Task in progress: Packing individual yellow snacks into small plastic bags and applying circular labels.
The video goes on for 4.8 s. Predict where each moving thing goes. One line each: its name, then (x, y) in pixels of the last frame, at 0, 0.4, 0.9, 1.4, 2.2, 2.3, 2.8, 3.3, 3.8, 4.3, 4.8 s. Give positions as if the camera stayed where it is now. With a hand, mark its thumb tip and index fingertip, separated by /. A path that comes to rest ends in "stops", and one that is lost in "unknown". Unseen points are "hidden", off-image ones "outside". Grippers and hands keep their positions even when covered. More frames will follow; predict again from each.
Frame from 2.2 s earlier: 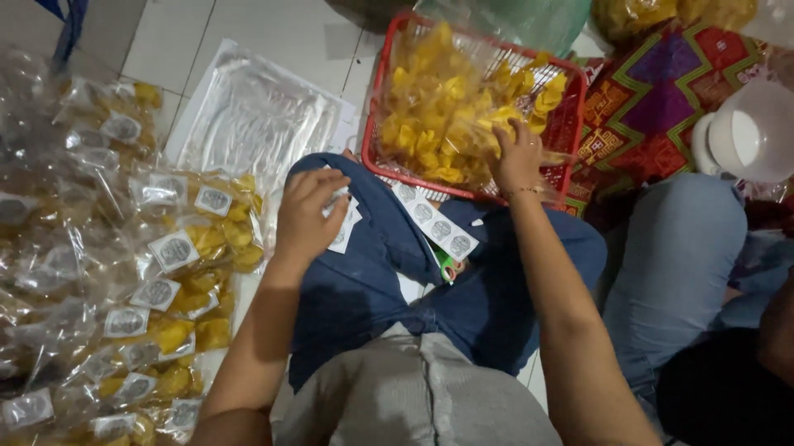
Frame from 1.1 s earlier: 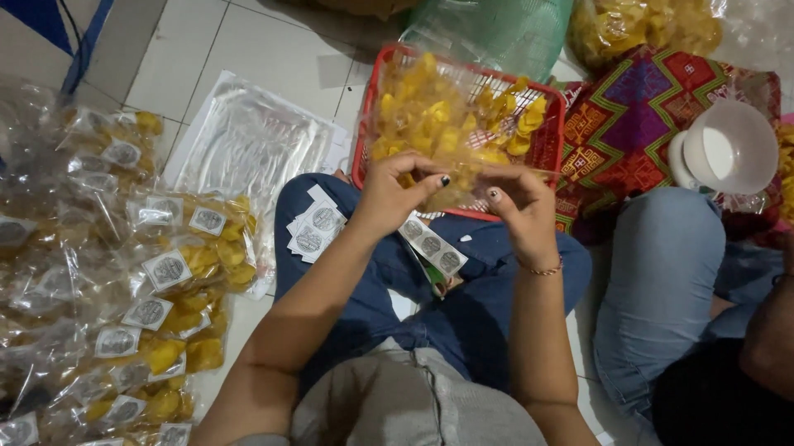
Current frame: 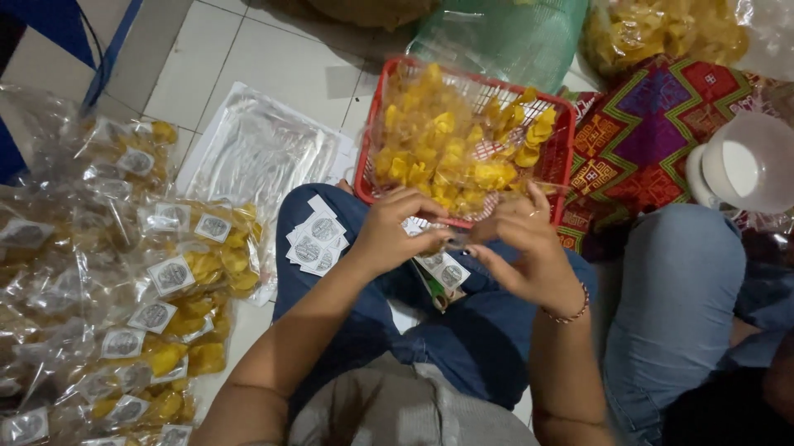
small clear bag of yellow chips: (457, 223) (453, 219) (416, 223) (260, 229) (301, 211) (303, 212) (312, 208) (374, 198) (453, 212) (473, 223) (470, 235)
white paper label with round logo: hidden hidden hidden (326, 222) (346, 225) (349, 226) (360, 228) (446, 195) (509, 219) (481, 234) (472, 245)
left hand: (451, 236)/(447, 215) (464, 271)/(432, 194) (434, 246)/(409, 194) (297, 234)/(239, 200) (332, 231)/(286, 185) (332, 232)/(289, 188) (340, 225)/(299, 180) (391, 238)/(342, 178) (429, 233)/(399, 183) (450, 230)/(428, 184) (450, 247)/(443, 202)
right hand: (467, 249)/(473, 249) (486, 214)/(484, 211) (548, 167)/(541, 166) (329, 230)/(333, 202) (339, 246)/(348, 226) (336, 246)/(348, 231) (353, 243)/(357, 232) (450, 203)/(468, 174) (530, 216)/(546, 202) (488, 260)/(506, 222) (495, 255)/(484, 242)

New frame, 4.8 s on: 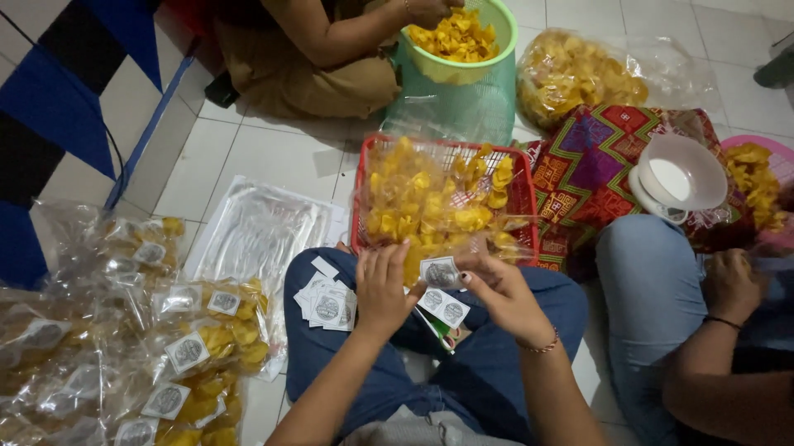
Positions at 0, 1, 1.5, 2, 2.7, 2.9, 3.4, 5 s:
small clear bag of yellow chips: (437, 264) (454, 246) (462, 260) (468, 252) (459, 265) (462, 260) (460, 252) (458, 267)
white paper label with round logo: (440, 273) (470, 250) (475, 262) (482, 253) (459, 266) (464, 260) (454, 256) (458, 266)
left hand: (425, 281)/(409, 241) (338, 384)/(413, 325) unknown
right hand: (460, 275)/(449, 266) (497, 256)/(490, 240) (503, 266)/(494, 253) (510, 260)/(503, 244) (488, 271)/(484, 251) (476, 274)/(480, 253) (468, 256)/(471, 232) unknown

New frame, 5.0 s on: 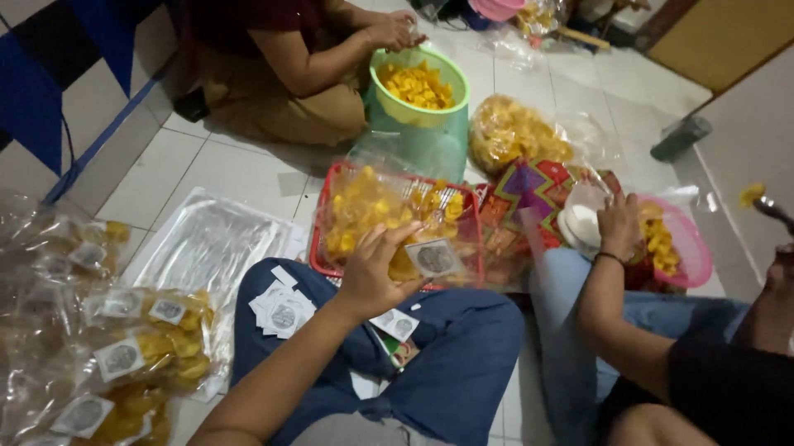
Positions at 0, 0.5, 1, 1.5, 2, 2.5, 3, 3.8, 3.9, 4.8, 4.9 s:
small clear bag of yellow chips: (434, 259) (453, 260) (438, 253) (426, 241) (417, 233) (413, 228) stops
white paper label with round logo: (434, 258) (446, 259) (432, 254) (416, 241) (412, 235) (426, 226) (427, 226) (425, 221) (427, 221) (415, 221) (417, 221)
left hand: (429, 276)/(419, 222) (431, 274)/(426, 227) (413, 264)/(417, 223) (393, 258)/(397, 216) (392, 248)/(400, 205) (363, 221)/(346, 190) (378, 236)/(371, 212) (379, 226)/(369, 207) (379, 224)/(369, 205) (372, 220)/(361, 204) (371, 220)/(360, 204)

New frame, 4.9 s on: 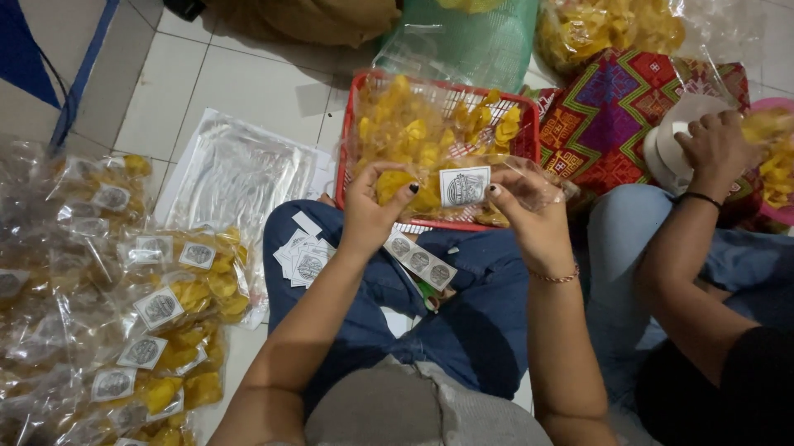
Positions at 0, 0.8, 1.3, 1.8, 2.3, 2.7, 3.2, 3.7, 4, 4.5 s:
white paper label with round logo: (465, 187) (458, 189) (461, 193) (461, 193) (457, 191) (456, 194) (454, 193) (449, 192) (445, 193) (440, 192)
left hand: (411, 185)/(397, 164) (407, 180)/(400, 164) (410, 187)/(405, 171) (418, 191)/(411, 175) (414, 188)/(407, 173) (414, 188)/(408, 174) (411, 185)/(409, 171) (398, 181)/(404, 170) stops

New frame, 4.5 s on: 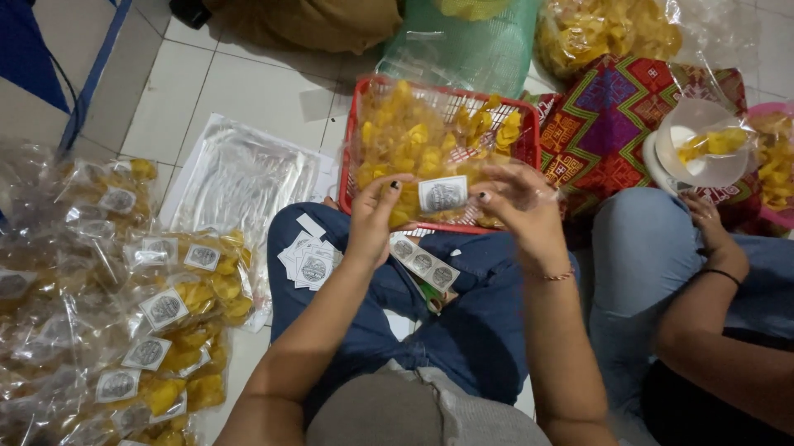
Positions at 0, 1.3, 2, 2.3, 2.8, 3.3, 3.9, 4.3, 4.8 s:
small clear bag of yellow chips: (449, 196) (477, 254) (468, 237) (454, 237) (454, 240) (457, 243) (462, 253) (463, 262) (464, 262)
white paper label with round logo: (443, 195) (430, 244) hidden hidden hidden hidden hidden hidden hidden
left hand: (396, 182)/(405, 175) (417, 220)/(429, 235) (429, 262)/(423, 221) (429, 227)/(423, 207) (435, 236)/(430, 228) (467, 255)/(473, 251) (477, 239)/(470, 234) (476, 239)/(468, 243) (471, 243)/(468, 236)
right hand: (478, 195)/(489, 170) (515, 256)/(508, 201) (492, 222)/(492, 219) (488, 230)/(487, 228) (490, 227)/(492, 220) (477, 229)/(475, 221) (470, 249)/(467, 242) stops

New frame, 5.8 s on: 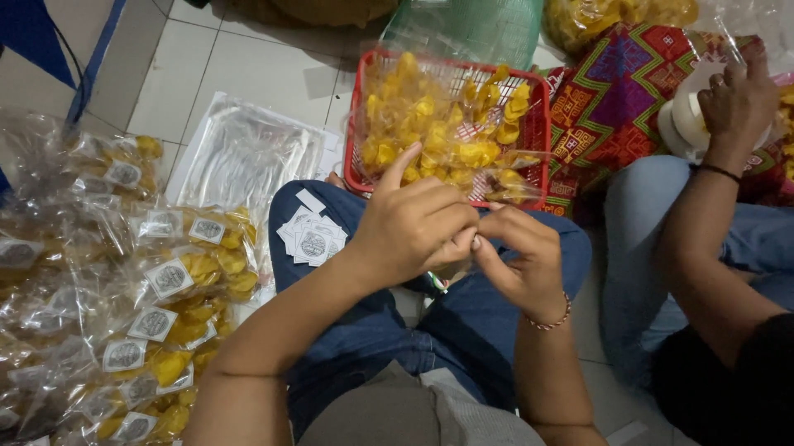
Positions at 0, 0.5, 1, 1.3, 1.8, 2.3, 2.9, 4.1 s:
small clear bag of yellow chips: (459, 251) (458, 245) (461, 248) (456, 246) (453, 235) (450, 228) (451, 229) (459, 220)
left hand: (475, 223)/(471, 220) (471, 220)/(469, 216) (475, 211)/(472, 208) (471, 211)/(471, 209) (448, 205)/(450, 205) (424, 205)/(430, 199) (379, 188)/(385, 189) (276, 160)/(276, 156)
right hand: (469, 235)/(462, 228) (473, 229)/(466, 218) (472, 230)/(466, 220) (477, 223)/(468, 218) (481, 220)/(472, 214) (485, 215)/(477, 208) (497, 206)/(491, 203) (504, 198)/(498, 196)

